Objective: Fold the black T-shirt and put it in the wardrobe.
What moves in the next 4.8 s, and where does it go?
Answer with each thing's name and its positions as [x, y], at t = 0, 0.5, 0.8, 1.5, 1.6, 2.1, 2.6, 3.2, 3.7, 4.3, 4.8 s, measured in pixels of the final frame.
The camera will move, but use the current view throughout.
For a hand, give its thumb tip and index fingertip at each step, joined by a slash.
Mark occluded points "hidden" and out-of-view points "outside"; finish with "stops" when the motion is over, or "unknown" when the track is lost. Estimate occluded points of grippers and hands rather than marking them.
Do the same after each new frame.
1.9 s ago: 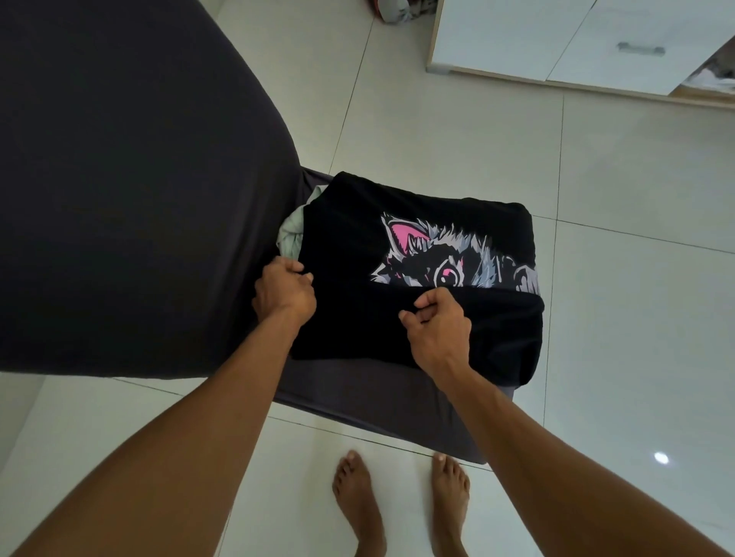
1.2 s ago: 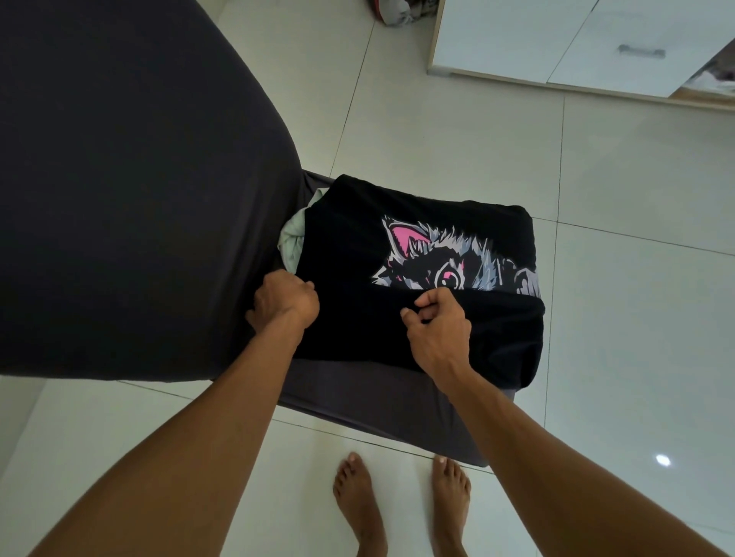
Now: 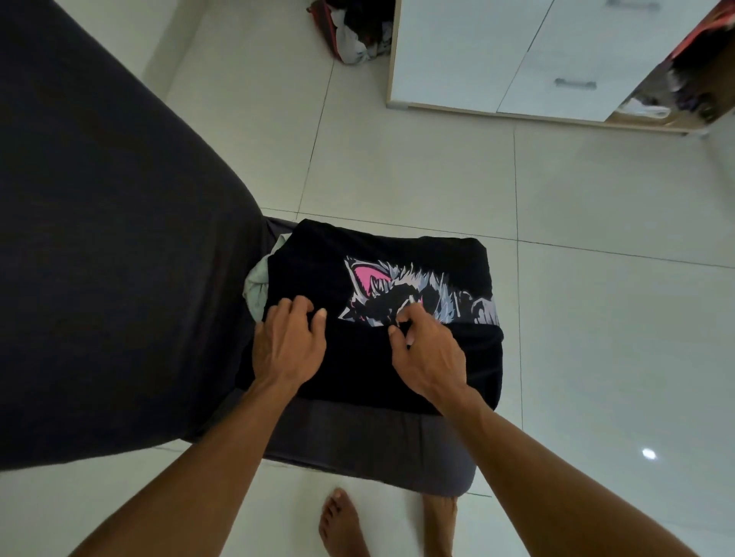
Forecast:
black printed T-shirt: [373, 318] [396, 321] [394, 323] [403, 312] [403, 313] [403, 326] [392, 334] [373, 325] [379, 334] [377, 340] [375, 339]
left hand: [320, 310]/[311, 310] [418, 235]/[409, 223] [430, 231]/[425, 235] [428, 235]/[410, 227] [407, 236]/[395, 223] [356, 224]/[360, 234] [331, 316]/[328, 290] [308, 344]/[313, 326] [309, 385]/[303, 381] [304, 254]/[311, 231] [286, 263]/[294, 237]
right hand: [395, 322]/[399, 317] [467, 245]/[462, 224] [470, 235]/[464, 239] [481, 247]/[492, 246] [489, 267]/[502, 259] [541, 310]/[537, 297] [495, 362]/[502, 344] [351, 343]/[346, 321] [349, 379]/[347, 361] [388, 284]/[382, 276] [422, 272]/[425, 267]

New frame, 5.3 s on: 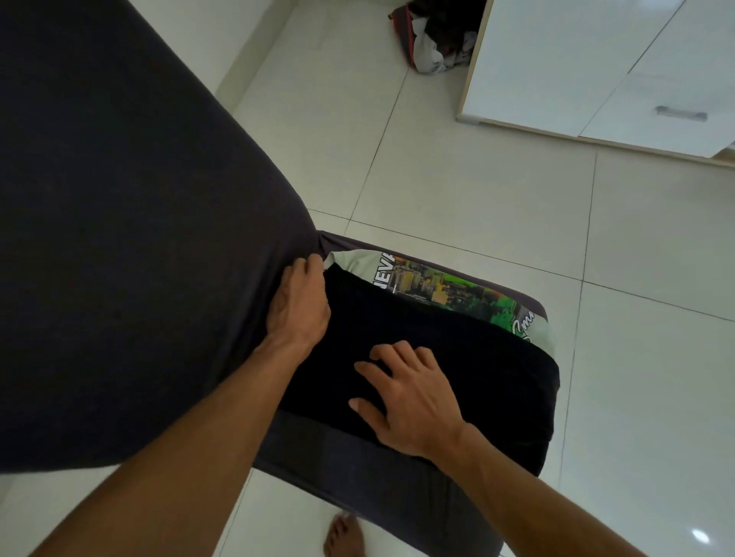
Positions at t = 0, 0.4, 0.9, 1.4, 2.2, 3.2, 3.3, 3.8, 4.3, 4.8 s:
black printed T-shirt: [423, 373] [414, 376] [407, 381] [406, 379] [411, 380] [404, 373] [404, 374] [418, 375] [411, 370] [428, 373]
left hand: [318, 283]/[318, 274] [309, 376]/[309, 363] [346, 419]/[344, 378] [350, 410]/[346, 407] [361, 342]/[348, 325] [332, 266]/[337, 261] [331, 266]/[339, 260] [387, 288]/[382, 289] [381, 324]/[372, 294] [410, 368]/[391, 348]
right hand: [352, 400]/[361, 367] [355, 414]/[352, 392] [361, 423]/[352, 410] [367, 426]/[369, 423] [409, 347]/[418, 332] [422, 285]/[426, 299] [421, 283]/[424, 295] [405, 323]/[407, 313] [442, 357]/[444, 319] [529, 368]/[522, 349]

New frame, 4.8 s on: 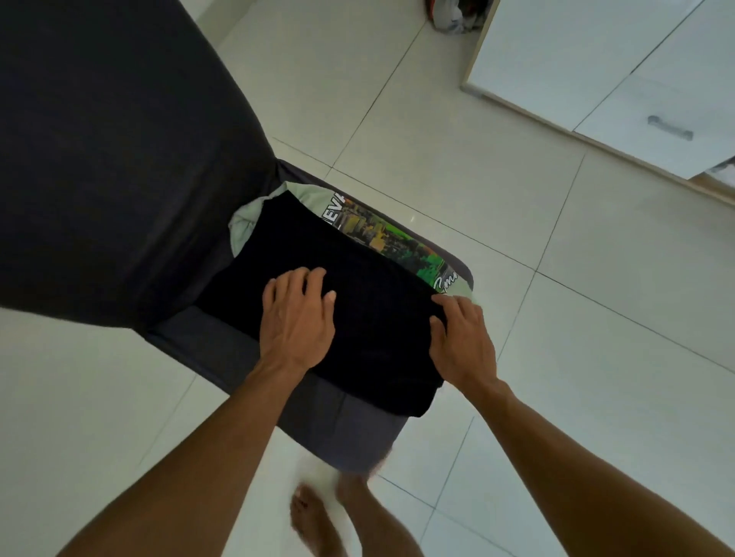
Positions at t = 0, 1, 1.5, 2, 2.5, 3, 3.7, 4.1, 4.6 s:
black printed T-shirt: [345, 304] [360, 319] [399, 344] [435, 367] [452, 372] [458, 378] [502, 395] [459, 361] [389, 326]
left hand: [327, 295]/[316, 276] [435, 405]/[416, 411] [475, 426]/[476, 441] [531, 456]/[511, 451] [537, 454]/[525, 457] [534, 452]/[513, 455] [592, 473]/[552, 468] [466, 444]/[465, 430] [331, 356]/[333, 351]
right hand: [435, 317]/[435, 301] [466, 364]/[469, 337] [492, 375]/[490, 372] [527, 379]/[525, 382] [544, 391]/[531, 389] [552, 397]/[543, 394] [595, 406]/[579, 399] [564, 362]/[519, 341] [392, 270]/[394, 272]

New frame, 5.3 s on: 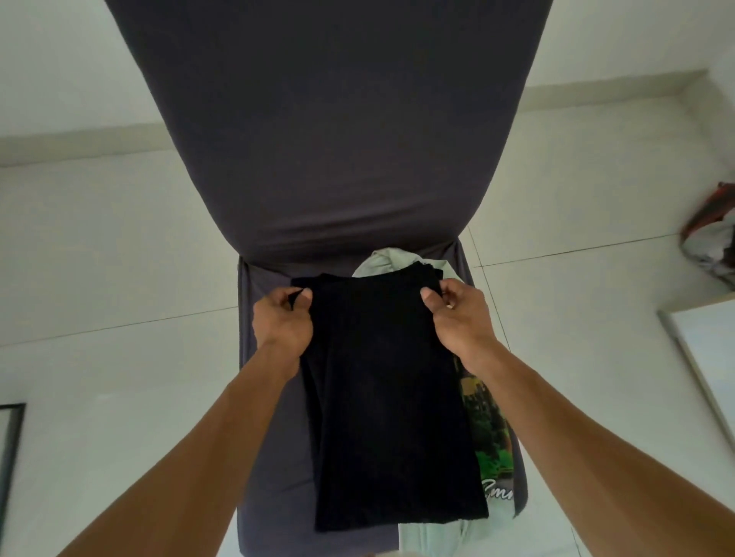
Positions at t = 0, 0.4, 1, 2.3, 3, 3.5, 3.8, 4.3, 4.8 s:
black printed T-shirt: [388, 396] [384, 394] [382, 393] [385, 406] [386, 413] [379, 402] stops
left hand: [303, 289]/[302, 289] [319, 320]/[291, 322] [314, 354]/[298, 357] [307, 474]/[313, 509] [316, 460]/[310, 482] [316, 333]/[308, 337] [298, 317]/[295, 319] [298, 300]/[291, 298] [349, 363]/[322, 328]
right hand: [425, 287]/[427, 298] [421, 305]/[440, 299] [428, 322]/[442, 309] [452, 446]/[465, 432] [453, 451]/[473, 424] [405, 356]/[420, 335] [404, 353]/[420, 333] [405, 355]/[422, 335] [388, 335]/[399, 295]

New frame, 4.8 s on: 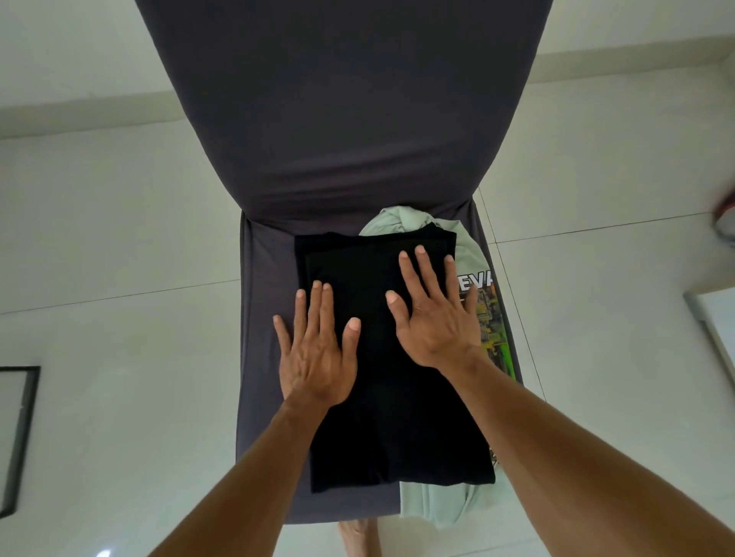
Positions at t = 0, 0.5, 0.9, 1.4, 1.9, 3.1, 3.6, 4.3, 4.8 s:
black printed T-shirt: [387, 362] [385, 359] [389, 362] [368, 351] [362, 397] [399, 392] [401, 390] [396, 385] [395, 390]
left hand: [352, 320]/[326, 285] [326, 394]/[326, 368] [418, 392]/[397, 370] [424, 339]/[389, 341] [350, 285]/[365, 333] [325, 436]/[333, 457] [330, 355]/[323, 384] [325, 340]/[317, 364] [324, 361]/[334, 370]
right hand: [395, 292]/[408, 252] [451, 372]/[467, 372] [458, 404]/[473, 430] [395, 455]/[383, 433] [428, 384]/[360, 450] [472, 422]/[476, 424] [471, 353]/[472, 356] [452, 346]/[466, 361] [455, 362]/[446, 360]

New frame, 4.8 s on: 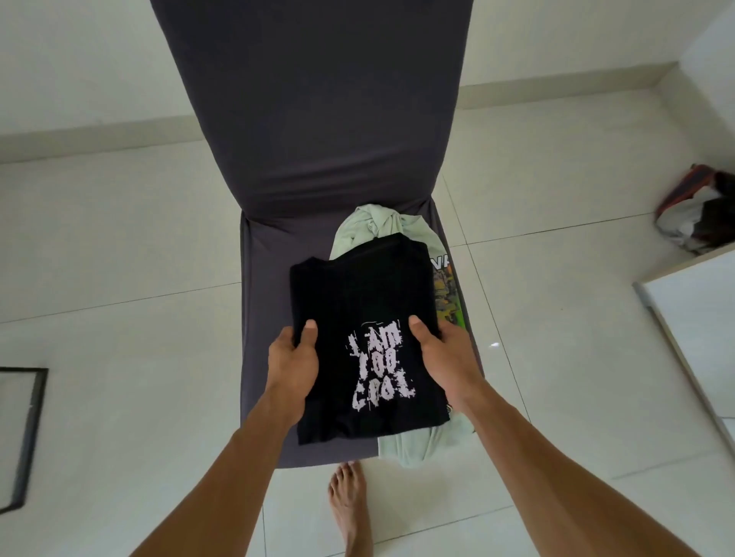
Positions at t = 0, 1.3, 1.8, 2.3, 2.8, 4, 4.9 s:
black printed T-shirt: [367, 341] hidden hidden hidden hidden outside outside

